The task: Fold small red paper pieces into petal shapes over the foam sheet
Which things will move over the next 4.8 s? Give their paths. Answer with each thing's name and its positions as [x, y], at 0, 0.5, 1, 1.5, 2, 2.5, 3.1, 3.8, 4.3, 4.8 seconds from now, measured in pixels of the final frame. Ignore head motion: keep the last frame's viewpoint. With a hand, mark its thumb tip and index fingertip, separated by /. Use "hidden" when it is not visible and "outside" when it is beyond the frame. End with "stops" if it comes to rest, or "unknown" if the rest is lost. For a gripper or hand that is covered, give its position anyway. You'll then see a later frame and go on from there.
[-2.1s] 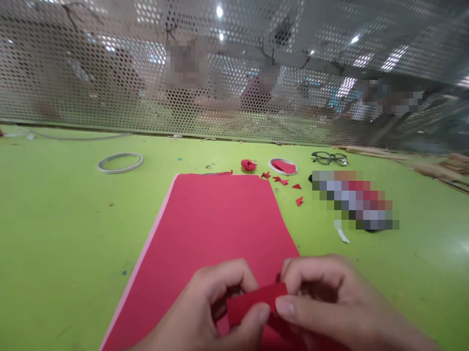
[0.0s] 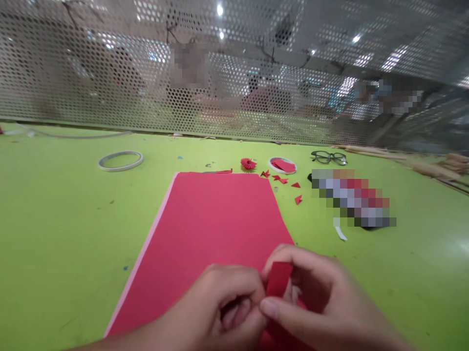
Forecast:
small red paper piece: [277, 285] [272, 290] [267, 296] [264, 284] [263, 275] [261, 274] [260, 277] [260, 280] [262, 285] [261, 278]
right hand: [259, 306]/[271, 299] [327, 189]/[335, 213] [260, 280]/[267, 282] [338, 198]/[339, 245] [261, 292]/[270, 268] [266, 273]/[263, 265] [266, 273]/[262, 294] [262, 278]/[261, 296] [267, 274]/[268, 306] [263, 278]/[259, 287]

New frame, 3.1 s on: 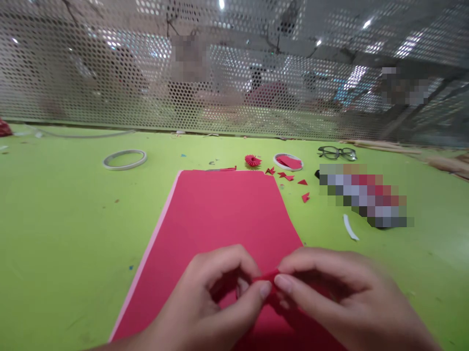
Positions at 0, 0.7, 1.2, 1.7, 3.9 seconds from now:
small red paper piece: [268, 280] [268, 282] [271, 288] [270, 280] [275, 291]
left hand: [269, 283]/[260, 298] [261, 280]/[258, 305] [265, 279]/[269, 315] [264, 274]/[263, 302] [264, 289]/[247, 321]
right hand: [275, 276]/[271, 298] [270, 280]/[269, 300] [275, 277]/[278, 311] [271, 281]/[267, 290] [276, 286]/[287, 294]

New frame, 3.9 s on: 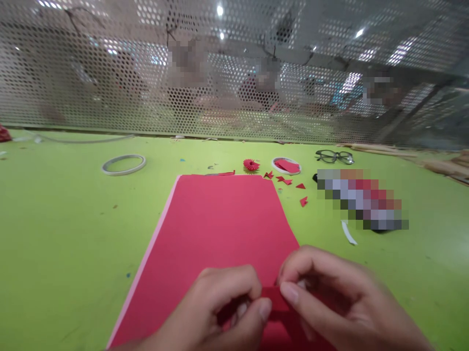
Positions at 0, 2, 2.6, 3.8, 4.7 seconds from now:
small red paper piece: [274, 298] [259, 279] [260, 270] [262, 280] [264, 272]
left hand: [263, 296]/[246, 330] [276, 284]/[257, 276] [278, 291]/[256, 285] [265, 295]/[244, 296] [269, 289]/[259, 298]
right hand: [275, 294]/[286, 302] [282, 286]/[260, 303] [272, 282]/[275, 303] [263, 302]/[283, 290] [256, 299]/[283, 277]

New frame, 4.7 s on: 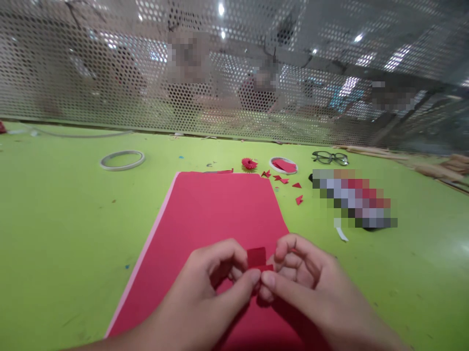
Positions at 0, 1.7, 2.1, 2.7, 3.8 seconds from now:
small red paper piece: [258, 262] [249, 285] [251, 282] [261, 278] [257, 287]
left hand: [263, 279]/[253, 286] [262, 263]/[242, 284] [254, 267]/[245, 285] [263, 278]/[253, 291] [262, 285]/[250, 302]

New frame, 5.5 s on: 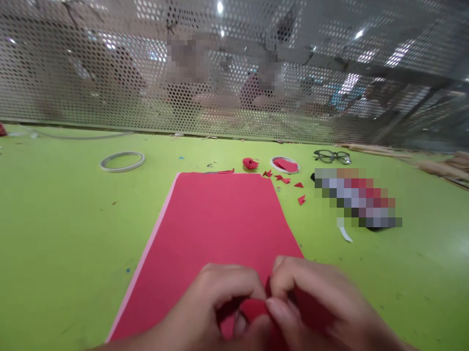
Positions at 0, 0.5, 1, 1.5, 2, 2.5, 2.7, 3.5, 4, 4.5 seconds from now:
small red paper piece: [255, 309] [264, 285] [267, 278] [270, 286] [269, 312] [269, 290] [262, 275] [262, 272] [263, 271] [258, 276]
left hand: [280, 316]/[261, 342] [268, 285]/[255, 295] [278, 291]/[255, 310] [268, 302]/[255, 321] [269, 305]/[254, 331] [286, 278]/[258, 301] [287, 280]/[254, 288] [290, 284]/[249, 293] [288, 289]/[249, 296] [287, 290]/[260, 306]
right hand: [264, 299]/[284, 323] [257, 310]/[275, 315] [265, 290]/[280, 306] [270, 289]/[275, 296] [266, 290]/[273, 305] [274, 328]/[273, 340] [266, 297]/[257, 299] [259, 293]/[267, 283] [254, 289]/[273, 295] [262, 281]/[271, 289]

